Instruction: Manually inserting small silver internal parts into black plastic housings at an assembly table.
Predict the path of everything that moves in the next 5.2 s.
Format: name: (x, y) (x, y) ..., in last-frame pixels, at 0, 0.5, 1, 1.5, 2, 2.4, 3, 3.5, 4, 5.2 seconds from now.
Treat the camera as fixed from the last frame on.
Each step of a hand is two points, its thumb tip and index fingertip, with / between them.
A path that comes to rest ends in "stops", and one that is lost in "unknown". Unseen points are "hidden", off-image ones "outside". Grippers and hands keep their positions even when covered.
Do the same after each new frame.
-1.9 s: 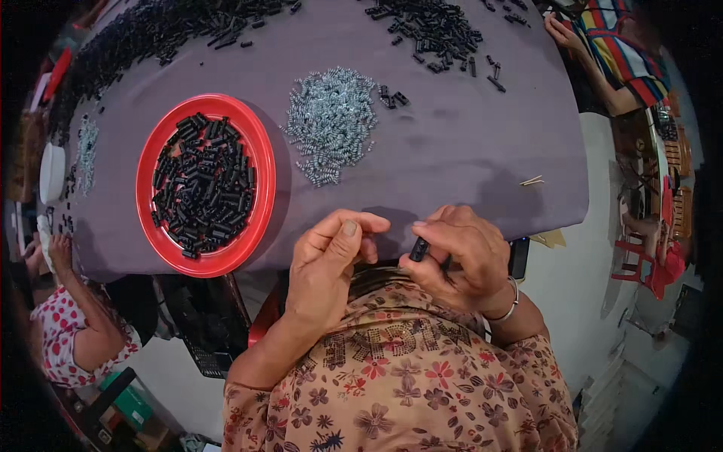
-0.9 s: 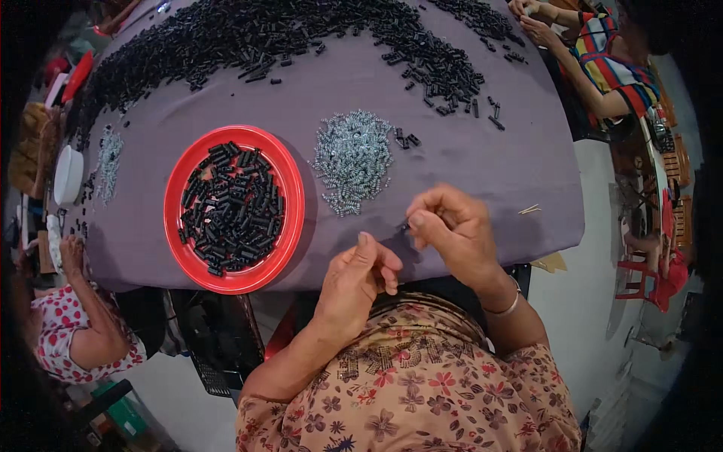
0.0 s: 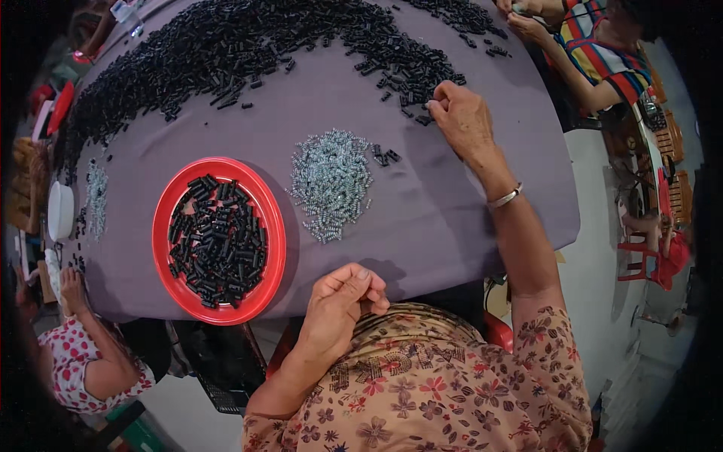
black plastic housing: (429, 105) (403, 272) (385, 293) (398, 293) (386, 282) (388, 291) (395, 294) (396, 291) (385, 283) (376, 278)
small silver spring: hidden hidden hidden hidden hidden (440, 269) (399, 291) hidden hidden hidden
black plastic insert: (383, 159) (383, 159) (383, 159) (383, 159) (383, 159) (383, 159) (383, 159) (383, 159) (383, 159) (403, 161)
left hand: (363, 270)/(375, 284) (384, 292)/(375, 264) (394, 305)/(386, 281) (399, 297)/(400, 286) (389, 289)/(392, 277) (389, 300)/(391, 281) (395, 305)/(394, 286) (393, 300)/(395, 283) (385, 290)/(389, 277) (376, 285)/(379, 273)
right hand: (435, 101)/(442, 98) (409, 260)/(400, 222) (400, 289)/(398, 228) (410, 208)/(409, 201) (385, 199)/(384, 192) (440, 268)/(446, 259) (408, 294)/(403, 284) (416, 298)/(406, 281) (416, 171)/(416, 155) (409, 161)/(408, 150)

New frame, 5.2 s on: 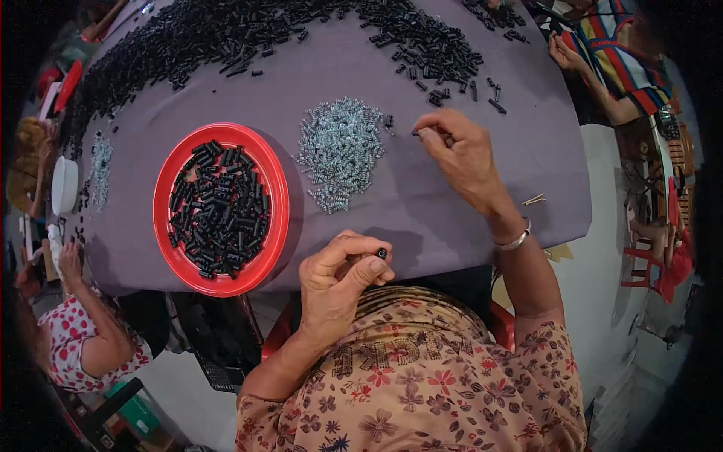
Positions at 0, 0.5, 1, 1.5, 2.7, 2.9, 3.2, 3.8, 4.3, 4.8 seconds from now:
black plastic housing: (382, 253) (387, 265) (389, 271) (397, 271) (397, 270) (396, 273) (397, 273) stops
black plastic insert: (416, 133) (426, 250) (414, 262) (408, 269) hidden hidden hidden (404, 270) hidden hidden
left hand: (382, 260)/(386, 248) (386, 274)/(391, 256) (390, 281)/(395, 262) (393, 281)/(397, 264) (395, 278)/(397, 263) (392, 278)/(396, 266) (394, 277)/(396, 264) (384, 271)/(397, 263) (392, 274)/(401, 268) (391, 274)/(400, 268)
right hand: (421, 136)/(421, 125) (436, 238)/(421, 227) (420, 262)/(412, 241) (412, 270)/(407, 254) (408, 268)/(404, 258) (409, 270)/(403, 260) (406, 272)/(401, 263) (417, 267)/(406, 257) (413, 271)/(407, 262) (413, 274)/(404, 260)

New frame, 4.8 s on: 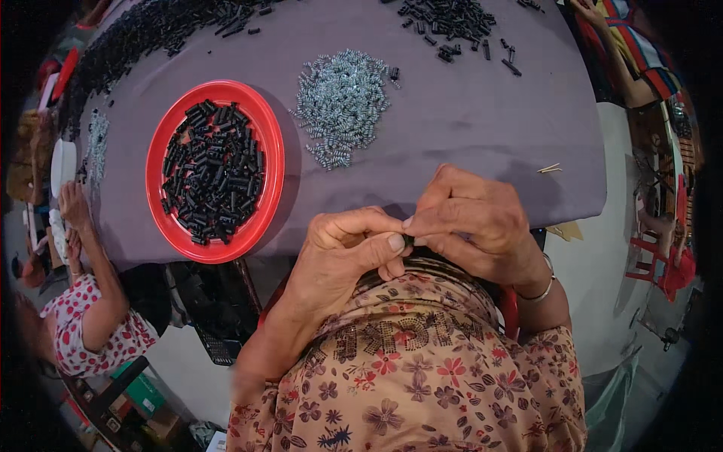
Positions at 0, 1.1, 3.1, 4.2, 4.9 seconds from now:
black plastic housing: (408, 241) (405, 239) (413, 242) (419, 239) (420, 252)
left hand: (397, 238)/(407, 231) (398, 235)/(408, 227) (402, 235)/(404, 242) (409, 239)/(414, 241) (410, 243)/(414, 258)
right hand: (422, 239)/(413, 221) (415, 236)/(411, 224) (393, 262)/(408, 217) (411, 253)/(429, 217) (404, 265)/(424, 232)

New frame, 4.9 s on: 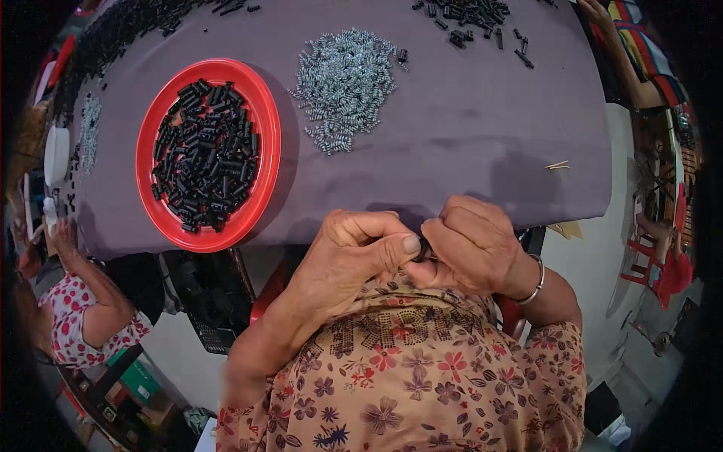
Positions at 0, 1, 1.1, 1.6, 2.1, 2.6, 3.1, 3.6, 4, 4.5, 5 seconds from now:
black plastic housing: (424, 246) (444, 254) (437, 237) hidden hidden hidden hidden hidden hidden hidden hidden
black plastic insert: (402, 55) (402, 55) (402, 55) (402, 55) (402, 55) (399, 54) (432, 118) (466, 56) stops
left hand: (413, 236)/(416, 252) (378, 191)/(394, 234) (380, 190)/(397, 232) (374, 207)/(388, 197) (382, 202)/(399, 218) unknown
right hand: (405, 260)/(428, 225) (415, 253)/(445, 226) (415, 237)/(442, 213) (232, 217)/(215, 146) (474, 46)/(475, 40) (412, 63)/(406, 50) (432, 125)/(434, 117) (465, 56)/(468, 43) (456, 18)/(459, 10) (432, 197)/(424, 177) (426, 213)/(425, 190)

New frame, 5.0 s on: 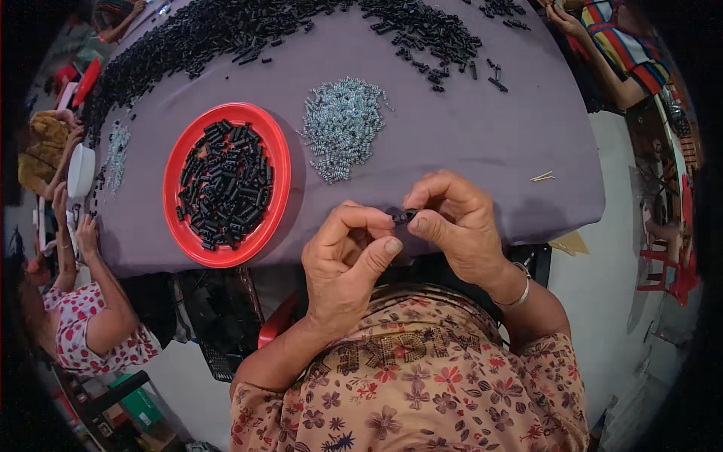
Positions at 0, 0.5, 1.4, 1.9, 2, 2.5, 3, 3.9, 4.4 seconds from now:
black plastic housing: (404, 217) (393, 225) (393, 224) (387, 219) (382, 216) (390, 223) (391, 222) (402, 229) (402, 231)
small silver spring: hidden hidden (391, 98) (392, 100) (408, 128) (431, 171) (424, 183) (408, 218) (407, 223)
left hand: (398, 242)/(387, 227) (389, 233)/(385, 221) (389, 221)/(396, 218) (381, 218)/(388, 215) (378, 215)/(383, 212) (383, 224)/(391, 216) (386, 227)/(396, 210) (396, 234)/(402, 219) (393, 236)/(400, 220)
right hand: (410, 221)/(409, 203) (402, 231)/(398, 218) (401, 91)/(405, 88) (405, 102)/(407, 100) (414, 122)/(412, 117) (432, 168)/(434, 163) (428, 182)/(413, 173) (416, 214)/(403, 208) (412, 222)/(401, 212)

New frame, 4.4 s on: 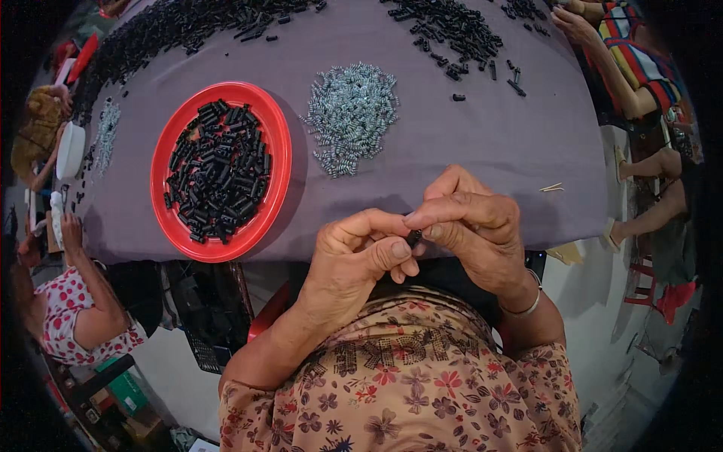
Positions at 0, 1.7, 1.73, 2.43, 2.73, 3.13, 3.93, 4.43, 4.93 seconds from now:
black plastic insert: (459, 97) (459, 97) (459, 97) (459, 97) (459, 97) (459, 97) (452, 180) (439, 207) (441, 197)
black plastic housing: (412, 238) (403, 223) (404, 225) (409, 238) (405, 232) (400, 232) stops
left hand: (402, 244)/(410, 225) (389, 227)/(402, 214) (390, 229)/(403, 216) (400, 242)/(410, 224) (391, 233)/(407, 219) stops
right hand: (425, 230)/(414, 220) (439, 159)/(438, 156) (445, 167)/(440, 163) (419, 234)/(418, 219) (417, 244)/(409, 220) (437, 195)/(429, 180) (471, 167)/(447, 171) (435, 216)/(432, 175) (440, 202)/(431, 177)

